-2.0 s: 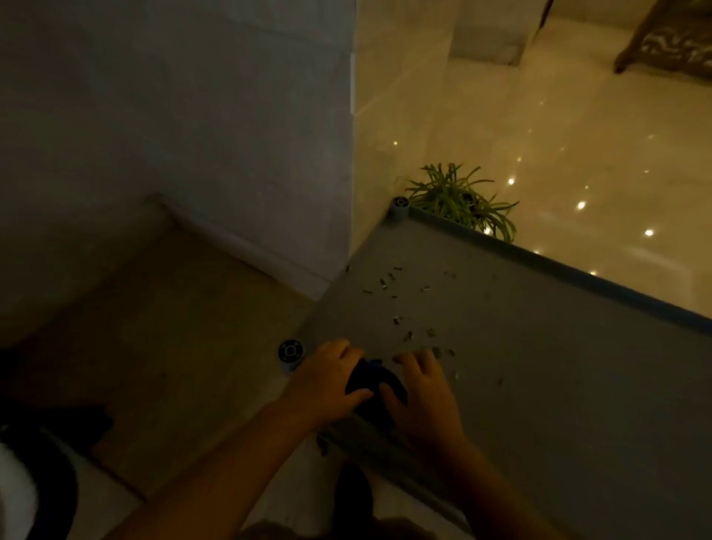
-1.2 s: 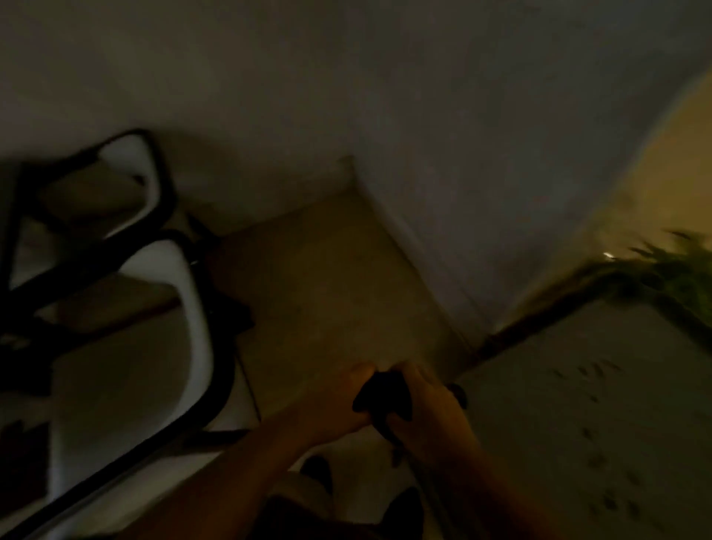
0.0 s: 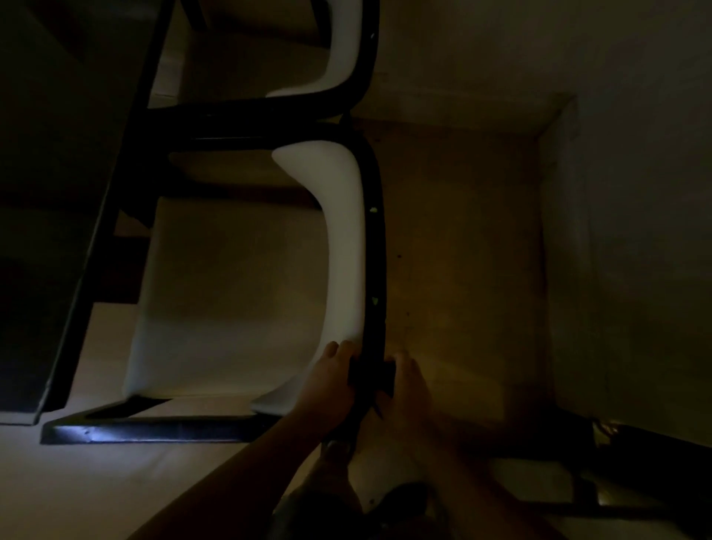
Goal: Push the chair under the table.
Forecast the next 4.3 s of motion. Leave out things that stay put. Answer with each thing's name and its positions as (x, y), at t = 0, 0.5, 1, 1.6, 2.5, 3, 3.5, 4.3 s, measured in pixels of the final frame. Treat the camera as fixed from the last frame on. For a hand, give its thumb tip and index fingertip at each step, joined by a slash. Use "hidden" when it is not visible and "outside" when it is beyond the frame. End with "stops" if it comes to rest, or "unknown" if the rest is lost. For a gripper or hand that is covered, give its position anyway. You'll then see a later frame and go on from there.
dark blue cloth: (372, 376) (375, 308) (367, 155) (352, 133) (373, 330) (370, 363) (379, 223) (378, 204)
left hand: (353, 369)/(355, 357) (369, 300)/(363, 292) (356, 153)/(354, 146) (343, 132)/(349, 124) (360, 333)/(362, 326) (359, 363)/(354, 360) (363, 224)/(362, 222) (360, 206)/(363, 201)
right hand: (369, 378)/(384, 359) (375, 304)/(390, 297) (370, 165)/(377, 157) (353, 132)/(351, 120) (367, 331)/(371, 331) (363, 371)/(373, 358) (370, 221)/(385, 217) (371, 201)/(381, 195)

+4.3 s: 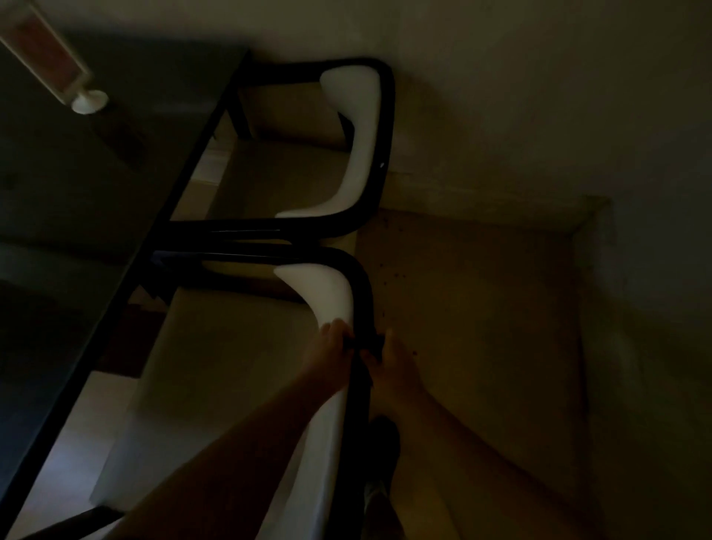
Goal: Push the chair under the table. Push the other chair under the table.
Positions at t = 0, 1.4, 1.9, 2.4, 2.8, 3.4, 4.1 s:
dark blue cloth: (366, 345) (445, 266) (400, 191) (380, 169) (389, 134) (390, 62) (387, 113)
left hand: (346, 346)/(349, 340) (424, 258)/(420, 255) (389, 189)/(386, 180) (369, 162)/(363, 160) (378, 131)/(374, 129) (382, 60)/(377, 57) (374, 104)/(370, 105)
right hand: (356, 345)/(373, 331) (450, 257)/(456, 254) (399, 188)/(416, 183) (374, 172)/(392, 170) (381, 131)/(402, 139) (389, 64)/(403, 67) (383, 109)/(385, 120)

